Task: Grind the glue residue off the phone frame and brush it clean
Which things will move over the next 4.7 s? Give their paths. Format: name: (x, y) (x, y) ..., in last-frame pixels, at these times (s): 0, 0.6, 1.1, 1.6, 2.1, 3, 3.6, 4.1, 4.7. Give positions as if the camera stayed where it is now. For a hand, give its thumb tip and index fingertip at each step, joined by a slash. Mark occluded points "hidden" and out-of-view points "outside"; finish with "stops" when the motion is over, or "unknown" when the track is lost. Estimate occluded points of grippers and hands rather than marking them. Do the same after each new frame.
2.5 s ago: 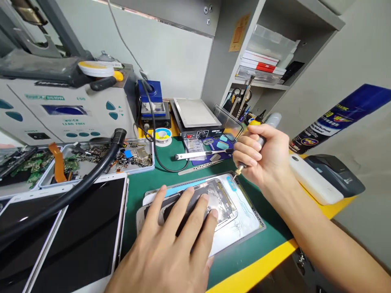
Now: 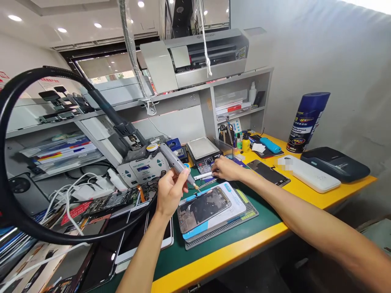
grey rotary grinding pen: (177, 165) (188, 169) (185, 168) (186, 169) (185, 171) (180, 175) (173, 183) (170, 183) (171, 189)
white and grey toothbrush: (205, 175) (230, 147) (220, 161) (218, 168) (221, 166) stops
left hand: (187, 169)/(188, 173) (199, 174)/(200, 174) (199, 173)/(200, 172) (202, 175)/(201, 175) (205, 175)/(203, 178) (201, 184)/(199, 180) (197, 199)/(199, 190) stops
right hand: (209, 170)/(209, 168) (220, 142)/(217, 146) (218, 160)/(217, 161) (218, 167)/(216, 168) (221, 165)/(219, 165) stops

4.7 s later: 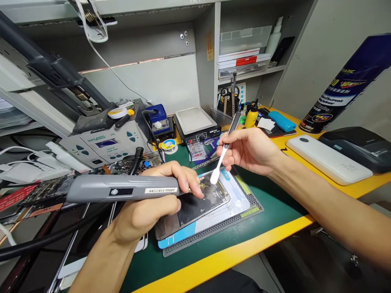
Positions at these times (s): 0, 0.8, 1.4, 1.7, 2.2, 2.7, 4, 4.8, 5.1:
grey rotary grinding pen: (129, 189) (149, 156) (154, 157) (158, 153) (163, 152) (162, 152) (168, 162) stops
white and grey toothbrush: (226, 146) (227, 143) (225, 144) (226, 142) (223, 148) (221, 151) (232, 149) (236, 148) (236, 145)
left hand: (184, 205)/(186, 193) (189, 167)/(189, 162) (191, 158)/(193, 166) (192, 159)/(190, 167) (197, 155)/(191, 158) (192, 157)/(188, 161) (180, 152)/(185, 161) (183, 154)/(186, 163) (183, 156)/(186, 164)
right hand: (222, 144)/(222, 144) (224, 141)/(223, 143) (221, 145)/(219, 147) (222, 141)/(220, 144) (219, 146)/(218, 147) (216, 150)/(216, 153) (231, 142)/(229, 147) (232, 146)/(232, 151) (233, 146)/(231, 151)

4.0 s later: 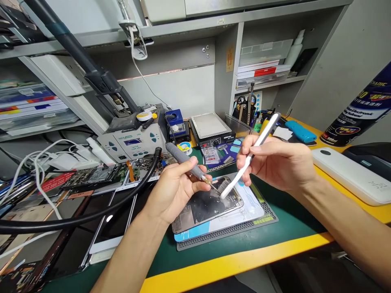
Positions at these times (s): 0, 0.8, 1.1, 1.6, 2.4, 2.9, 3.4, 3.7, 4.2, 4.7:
grey rotary grinding pen: (188, 163) (189, 163) (188, 162) (187, 163) (188, 165) (186, 165) (187, 165) (187, 166) (182, 161) (191, 136)
white and grey toothbrush: (250, 155) (254, 154) (254, 152) (254, 155) (249, 152) (246, 149) (247, 144) (241, 151) (253, 136) (257, 126)
left hand: (199, 155)/(203, 163) (201, 157)/(204, 165) (201, 158)/(204, 166) (194, 154)/(199, 160) (192, 155)/(195, 159) (189, 156)/(193, 159) (190, 156)/(193, 158) (189, 156)/(193, 158) (189, 153)/(193, 159) (207, 139)/(206, 141)
right hand: (249, 149)/(248, 153) (250, 153)/(250, 158) (250, 153)/(248, 157) (256, 150)/(254, 156) (251, 144)/(249, 144) (248, 143)/(243, 139) (247, 140)/(240, 136) (245, 143)/(241, 139) (252, 132)/(249, 127) (263, 121)/(264, 116)

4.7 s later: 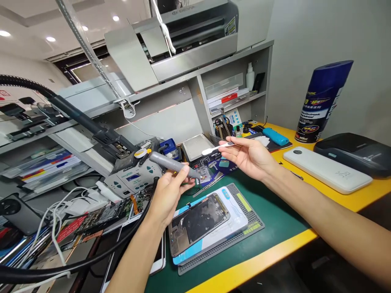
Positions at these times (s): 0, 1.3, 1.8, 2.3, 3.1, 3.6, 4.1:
grey rotary grinding pen: (175, 166) (198, 193) stops
white and grey toothbrush: (225, 146) (222, 160) (224, 170) (219, 175) stops
left hand: (187, 166)/(189, 166) (202, 231)/(199, 207) (200, 233)/(197, 209) (205, 229)/(202, 207) (197, 234)/(194, 210) unknown
right hand: (229, 141)/(227, 138) (213, 155)/(214, 165) (220, 166)/(218, 172) (216, 170)/(216, 176) (214, 171)/(217, 178) (215, 169)/(216, 175) (215, 168)/(217, 174)

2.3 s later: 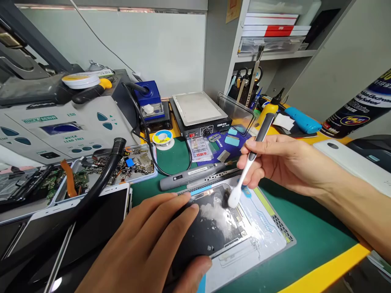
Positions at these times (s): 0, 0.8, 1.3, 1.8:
left hand: (210, 248)/(207, 207) (192, 251)/(195, 214) unknown

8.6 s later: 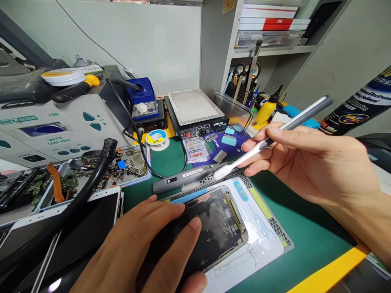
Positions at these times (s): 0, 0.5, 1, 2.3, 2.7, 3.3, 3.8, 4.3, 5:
grey rotary grinding pen: (185, 178) (185, 178) (185, 178) hidden (239, 78) hidden hidden hidden hidden
white and grey toothbrush: (272, 138) (272, 139) (298, 122) (149, 213) (130, 182) (172, 193) (143, 211) stops
right hand: (269, 131)/(271, 138) (269, 132)/(270, 138) (277, 121)/(268, 127) unknown

